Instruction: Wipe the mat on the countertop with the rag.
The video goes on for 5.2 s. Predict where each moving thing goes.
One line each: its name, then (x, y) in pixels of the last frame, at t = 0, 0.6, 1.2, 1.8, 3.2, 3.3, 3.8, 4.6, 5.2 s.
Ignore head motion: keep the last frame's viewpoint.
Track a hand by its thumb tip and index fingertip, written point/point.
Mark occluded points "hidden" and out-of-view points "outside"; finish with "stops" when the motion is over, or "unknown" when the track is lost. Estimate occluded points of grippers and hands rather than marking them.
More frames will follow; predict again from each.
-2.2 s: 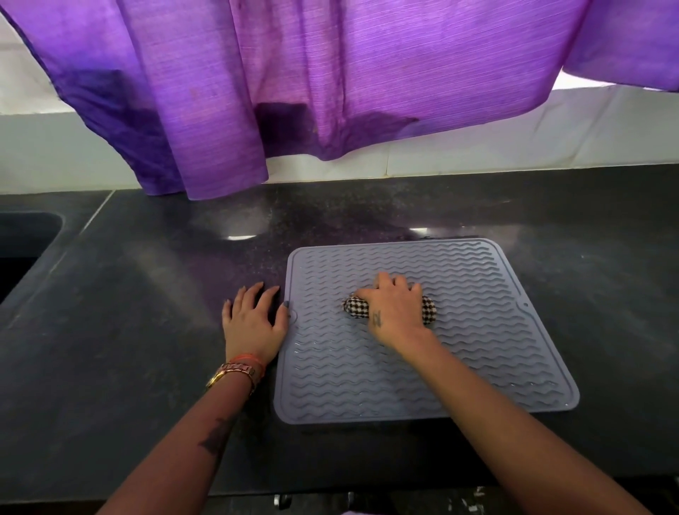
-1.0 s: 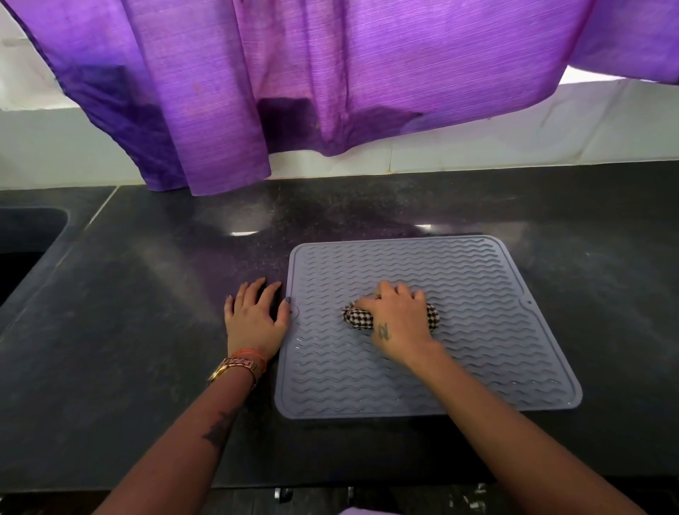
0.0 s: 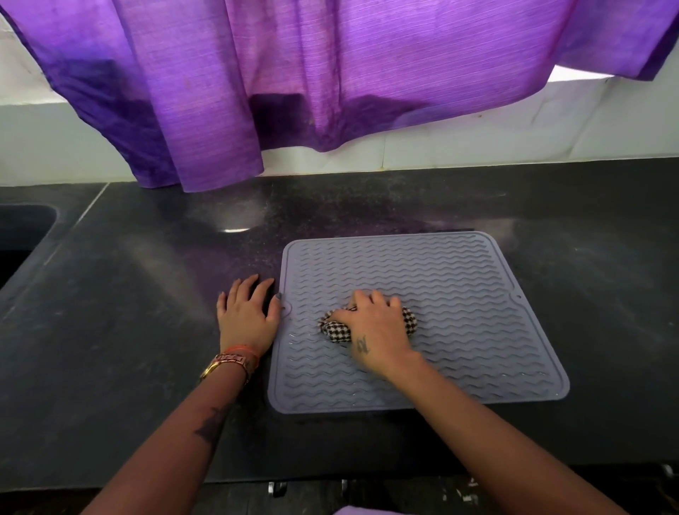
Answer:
black and white checkered rag: (368, 324) (345, 328) (346, 342) (393, 342) (339, 347) (345, 347) (356, 349) (424, 348) (397, 338)
right hand: (354, 331)/(328, 310) (326, 334)/(302, 307) (323, 351)/(304, 326) (374, 347)/(349, 322) (311, 364)/(291, 335) (321, 358)/(299, 334) (333, 363)/(313, 332) (403, 351)/(378, 327) (382, 347)/(358, 315)

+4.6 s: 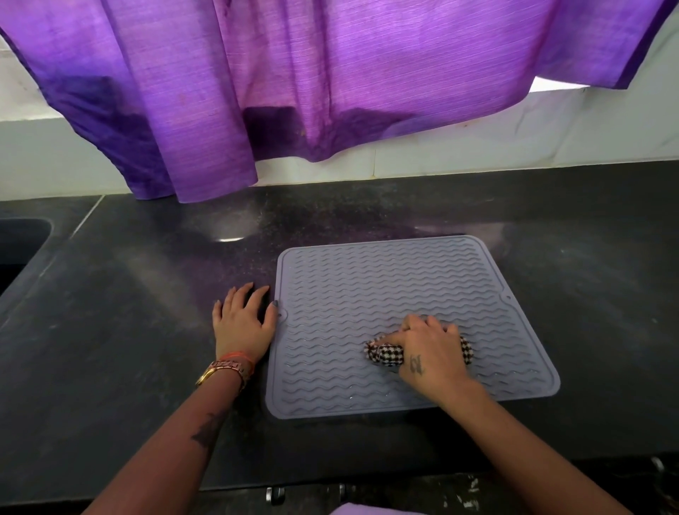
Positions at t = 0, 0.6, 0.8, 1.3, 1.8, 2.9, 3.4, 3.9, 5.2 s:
black and white checkered rag: (418, 350) (391, 340) (326, 352) (348, 357) (391, 357) (330, 368) (349, 366) (380, 374) (333, 380)
left hand: (271, 302)/(265, 285) (272, 304)/(261, 290) (273, 308)/(266, 294) (281, 316)/(266, 291) (279, 316)/(262, 292) (278, 318)/(258, 297) stops
right hand: (398, 354)/(372, 331) (376, 350)/(352, 319) (307, 360)/(279, 335) (331, 363)/(308, 340) (376, 360)/(349, 336) (311, 379)/(283, 355) (331, 378)/(305, 352) (362, 379)/(334, 349) (311, 395)/(286, 367)

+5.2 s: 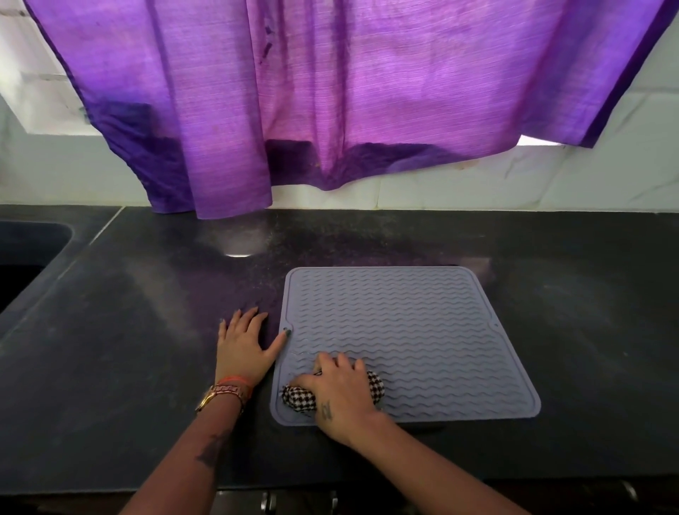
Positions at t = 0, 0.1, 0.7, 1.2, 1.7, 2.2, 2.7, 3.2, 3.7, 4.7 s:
black and white checkered rag: (333, 391) (333, 390) (350, 390) (384, 397) (422, 400) (452, 398) (326, 396) (331, 400) (355, 402) (427, 410)
right hand: (312, 404)/(290, 376) (312, 403)/(290, 375) (331, 401)/(311, 374) (369, 403)/(344, 373) (407, 401)/(379, 371) (429, 393)/(406, 366) (313, 405)/(286, 375) (316, 410)/(291, 378) (342, 410)/(314, 381) (413, 408)/(385, 378)

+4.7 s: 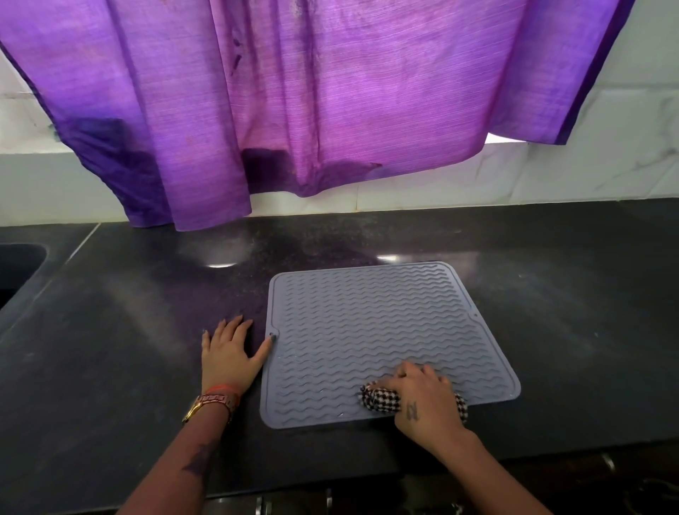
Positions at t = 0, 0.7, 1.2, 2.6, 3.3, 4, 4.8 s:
black and white checkered rag: (414, 402) (369, 398) (371, 403) (332, 405) (351, 411) (386, 412) (444, 408)
right hand: (399, 401)/(371, 374) (356, 402)/(325, 374) (356, 411)/(331, 377) (317, 421)/(288, 386) (338, 425)/(309, 393) (371, 417)/(346, 385) (424, 401)/(400, 375)

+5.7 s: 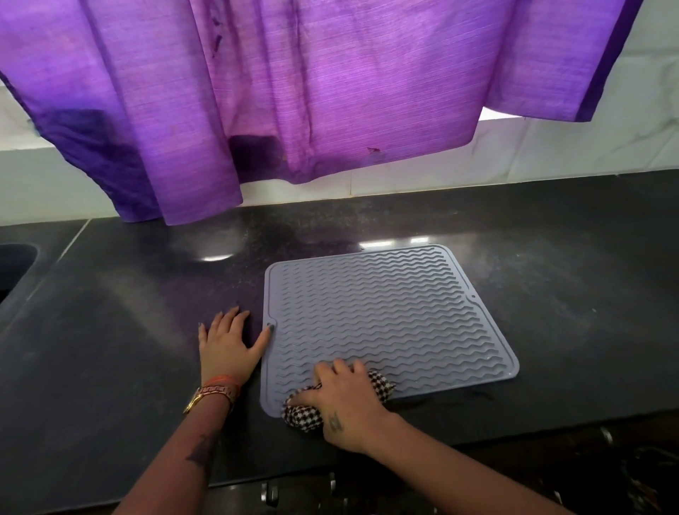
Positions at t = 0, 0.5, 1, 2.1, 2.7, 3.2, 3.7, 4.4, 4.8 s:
black and white checkered rag: (337, 399) (356, 402) (387, 401) (482, 390) (364, 407) (377, 410) (408, 407) (461, 400) (486, 398)
right hand: (322, 414)/(291, 388) (340, 411)/(312, 384) (372, 406)/(343, 379) (460, 383)/(434, 357) (355, 414)/(317, 393) (362, 415)/(333, 385) (389, 407)/(363, 377) (443, 395)/(414, 369) (469, 393)/(441, 366)

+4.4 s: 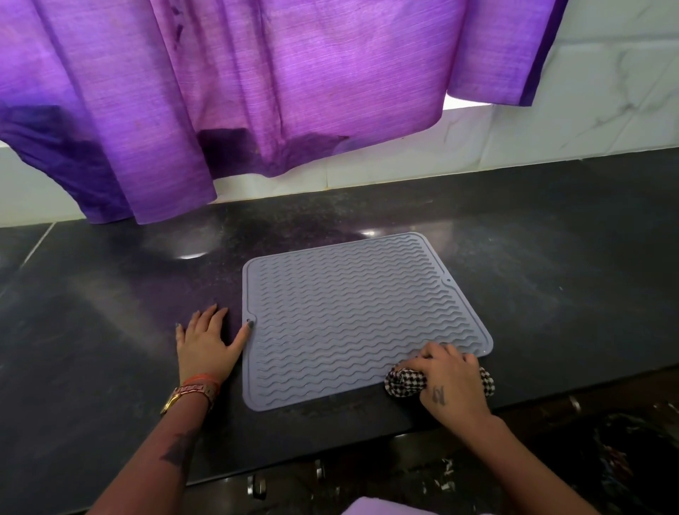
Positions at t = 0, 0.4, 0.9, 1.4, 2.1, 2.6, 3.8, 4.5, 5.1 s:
black and white checkered rag: (439, 380) (462, 377) (507, 367) (537, 358) (478, 357) (514, 352) (303, 340) (291, 374) (294, 366)
right hand: (422, 377)/(394, 354) (446, 373)/(419, 350) (483, 355)/(459, 333) (506, 341)/(488, 320) (457, 348)/(437, 326) (488, 341)/(470, 318) (293, 338)/(269, 332) (265, 368)/(277, 350) (260, 368)/(259, 354)

